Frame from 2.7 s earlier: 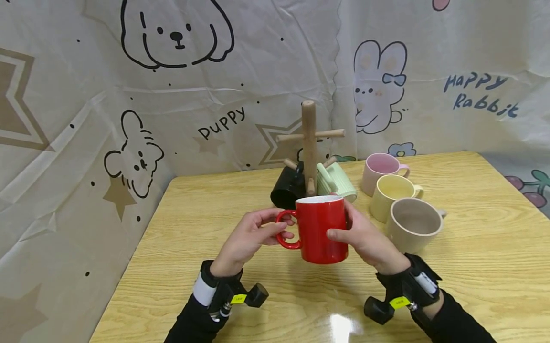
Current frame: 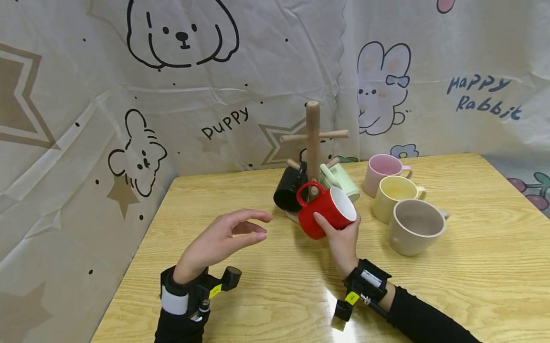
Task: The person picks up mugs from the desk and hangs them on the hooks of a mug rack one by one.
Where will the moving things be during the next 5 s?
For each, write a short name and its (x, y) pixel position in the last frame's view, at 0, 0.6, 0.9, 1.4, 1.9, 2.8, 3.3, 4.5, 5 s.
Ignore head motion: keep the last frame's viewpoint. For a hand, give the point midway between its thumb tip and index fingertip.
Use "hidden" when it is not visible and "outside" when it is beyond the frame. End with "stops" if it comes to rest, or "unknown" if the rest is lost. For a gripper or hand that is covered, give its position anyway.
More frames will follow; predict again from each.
gray-beige mug: (417, 227) (417, 227) (417, 227) (417, 227) (417, 227) (417, 227) (416, 226) (402, 194) (349, 189)
left hand: (263, 225) (263, 226) (265, 227) (266, 229) (261, 228) (251, 224) (254, 227) stops
right hand: (326, 205) (323, 207) (320, 207) (326, 206) (366, 184) (420, 199) (425, 212) (429, 184) (382, 178)

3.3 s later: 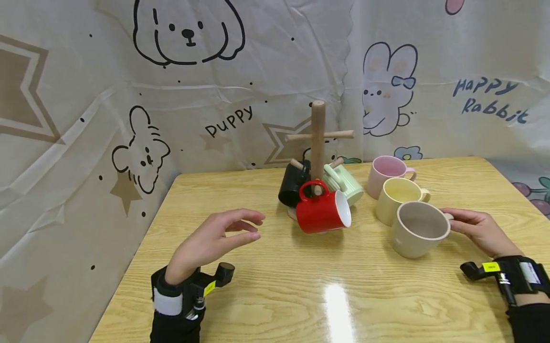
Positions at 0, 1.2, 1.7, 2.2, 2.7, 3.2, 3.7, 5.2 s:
gray-beige mug: (420, 229) (409, 195) (357, 189) (318, 198) (308, 203) (302, 206) (284, 183) (290, 163)
left hand: (257, 226) (260, 228) (260, 228) (264, 224) (284, 200) (297, 191) (276, 170) (277, 151)
right hand: (429, 215) (435, 187) (387, 179) (349, 186) (337, 196) (331, 199) (349, 185) (348, 189)

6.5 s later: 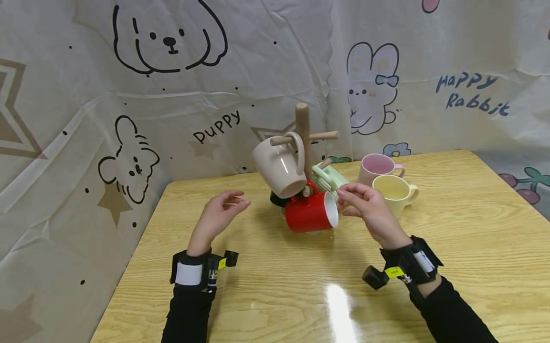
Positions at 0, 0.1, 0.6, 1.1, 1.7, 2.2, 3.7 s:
red mug: (311, 212) (311, 212) (311, 212) (311, 212) (311, 212) (283, 209) (270, 203)
gray-beige mug: (279, 167) (279, 167) (279, 167) (279, 167) (279, 167) (276, 156) (275, 153)
left hand: (242, 193) (241, 201) (242, 210) (244, 213) stops
right hand: (331, 191) (331, 190) (332, 178) (311, 144) (313, 143) (302, 144) (392, 168)

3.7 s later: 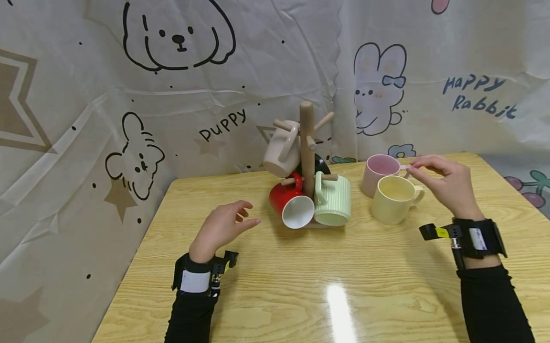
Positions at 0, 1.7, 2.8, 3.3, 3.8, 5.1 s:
pale yellow mug: (394, 199) (396, 187) (307, 225) (306, 223) (301, 216) (295, 175)
left hand: (252, 214) (252, 214) (253, 214) (262, 204) (296, 199) (287, 168)
right hand: (398, 169) (408, 169) (328, 202) (326, 206) (326, 201) (358, 180)

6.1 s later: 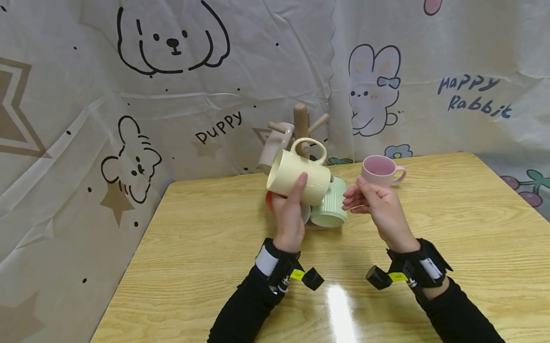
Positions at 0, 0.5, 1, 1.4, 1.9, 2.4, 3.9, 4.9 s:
red mug: (272, 201) (272, 201) (272, 201) (272, 201) (272, 201) (272, 201) (284, 204) hidden
gray-beige mug: (274, 147) (274, 147) (274, 147) (274, 147) (274, 147) (274, 147) (274, 143) (313, 128)
pale yellow mug: (299, 177) (300, 175) (301, 175) (301, 175) (301, 175) (301, 175) (294, 172) (275, 146)
wooden mug rack: (302, 131) (302, 131) (302, 131) (302, 131) (302, 131) (302, 131) (301, 130) (298, 156)
left hand: (291, 171) (293, 171) (292, 175) (254, 176) (243, 176) (249, 208) (245, 204) (246, 202)
right hand: (344, 187) (342, 189) (340, 190) (340, 190) (339, 189) (336, 189) (319, 131) (299, 142)

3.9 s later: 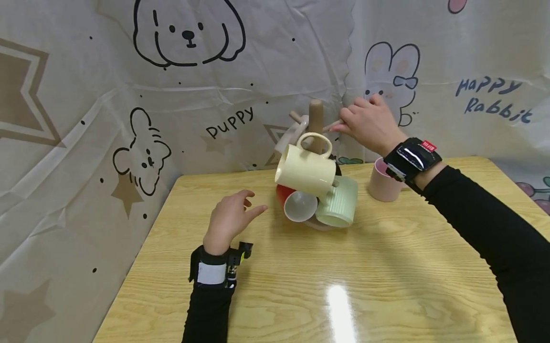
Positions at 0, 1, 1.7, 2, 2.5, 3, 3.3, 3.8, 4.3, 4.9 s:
red mug: (296, 203) hidden hidden (299, 179) stops
gray-beige mug: (288, 140) (327, 126) (344, 149) stops
pale yellow mug: (306, 171) (288, 144) stops
pink mug: (385, 182) (385, 182) (385, 182) (385, 182) (385, 182) (385, 182) (385, 182) (392, 179) (408, 162) (418, 173)
wooden mug rack: (315, 129) (312, 154) stops
right hand: (334, 130) (313, 140) (320, 151) (356, 156) (390, 171) (402, 155) (405, 171) (400, 176) (424, 163) (437, 165)

